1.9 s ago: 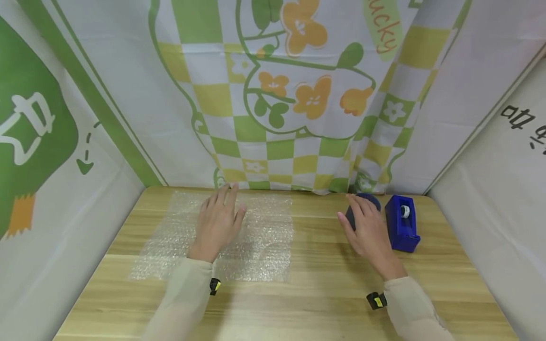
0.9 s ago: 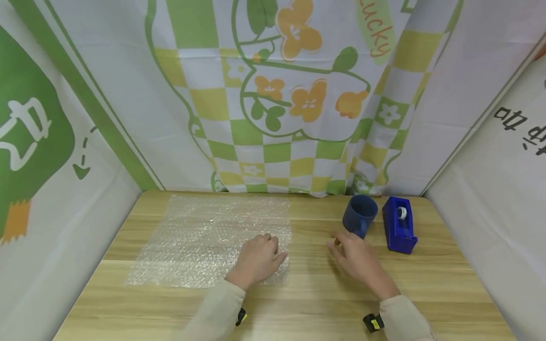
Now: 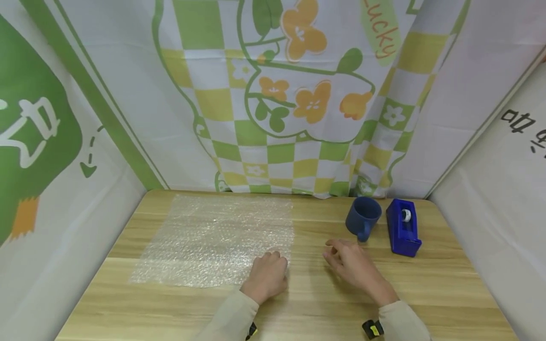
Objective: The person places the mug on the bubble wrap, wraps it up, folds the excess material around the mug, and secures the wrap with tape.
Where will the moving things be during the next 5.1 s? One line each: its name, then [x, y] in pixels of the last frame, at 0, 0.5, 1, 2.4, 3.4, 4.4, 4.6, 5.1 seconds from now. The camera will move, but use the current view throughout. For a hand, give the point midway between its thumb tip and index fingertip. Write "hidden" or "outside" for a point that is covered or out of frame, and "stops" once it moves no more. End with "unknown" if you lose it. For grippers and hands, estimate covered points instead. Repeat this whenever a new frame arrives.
clear bubble wrap sheet: [222, 239] [229, 243] [241, 248] [242, 247] [269, 247] [289, 247] stops
left hand: [272, 274] [285, 274] [298, 286] [257, 261] [252, 257] [246, 262] [244, 265] [240, 268]
right hand: [316, 247] [315, 249] [317, 250] [302, 253] [329, 247] [349, 247] [354, 245] [359, 230]

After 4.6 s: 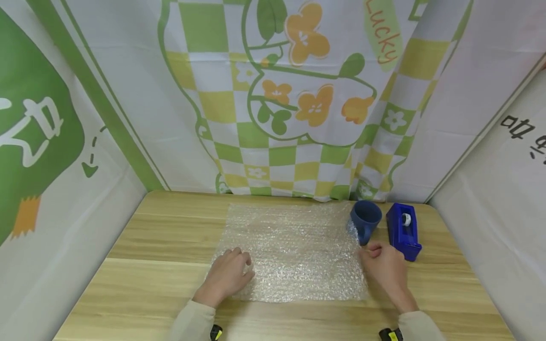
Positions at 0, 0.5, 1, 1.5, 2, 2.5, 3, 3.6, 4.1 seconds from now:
dark blue mug: [364, 221] [364, 221] [365, 220] [365, 219] [369, 220] [375, 216] [357, 213] [323, 223] [305, 230]
right hand: [355, 249] [359, 233] [355, 228] [352, 229] [356, 231] [363, 227] [348, 226] [317, 238] [300, 245]

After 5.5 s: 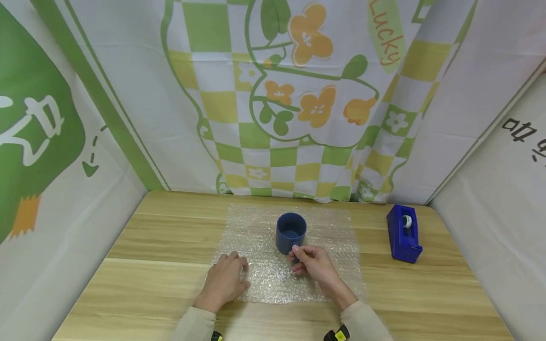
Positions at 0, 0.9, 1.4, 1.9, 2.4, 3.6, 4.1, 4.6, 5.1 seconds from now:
clear bubble wrap sheet: [289, 252] [289, 252] [289, 252] [289, 252] [289, 252] [288, 251] [288, 251] [287, 251] [274, 251]
right hand: [284, 249] [282, 254] [280, 254] [297, 267] [331, 285] [342, 254] [334, 265] [335, 253] [317, 234]

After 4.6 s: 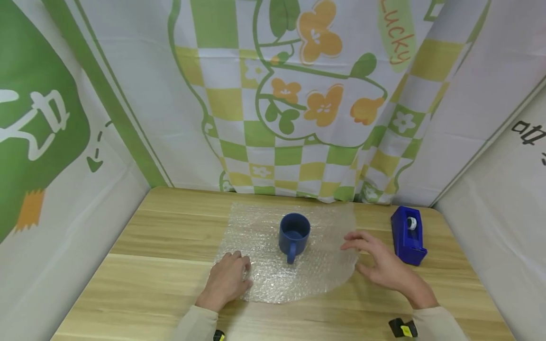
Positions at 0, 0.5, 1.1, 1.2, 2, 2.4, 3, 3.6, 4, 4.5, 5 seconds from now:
clear bubble wrap sheet: [290, 251] [277, 250] [270, 249] stops
left hand: [243, 274] [244, 275] [243, 275] [244, 275] [243, 275] [243, 275] [243, 275] [243, 275] [243, 275] [244, 266] [232, 228]
right hand: [339, 254] [321, 234] [292, 214] [288, 212] [277, 214] [276, 215] [275, 212] [273, 219] [274, 229] stops

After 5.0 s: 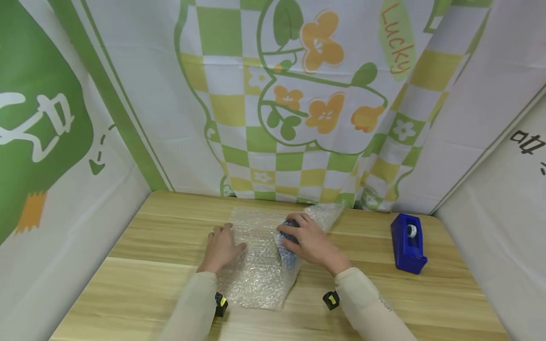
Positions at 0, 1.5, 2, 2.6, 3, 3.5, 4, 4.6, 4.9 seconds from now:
clear bubble wrap sheet: [270, 254] [275, 252] [278, 252] [285, 252] [291, 250] [293, 247] stops
left hand: [232, 233] [267, 219] [269, 224] [274, 236] [280, 242] [284, 235] [289, 228] [291, 229] [292, 233]
right hand: [272, 233] [272, 233] [273, 234] [289, 215] [297, 228] [304, 245] [301, 246] [305, 239] [303, 236]

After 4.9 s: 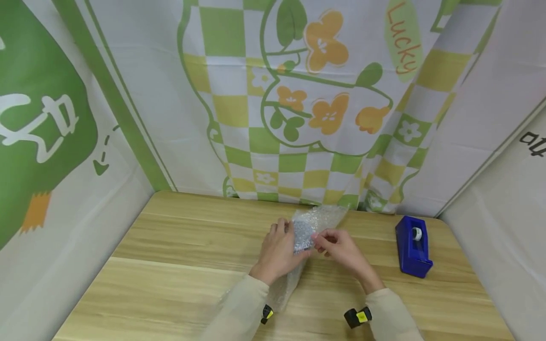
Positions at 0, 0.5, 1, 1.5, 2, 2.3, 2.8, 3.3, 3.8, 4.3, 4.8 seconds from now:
right hand: [306, 238] [307, 247] [304, 246] [306, 244] [316, 231] [310, 234] [310, 235] [312, 240] [312, 242] [312, 244] [314, 249]

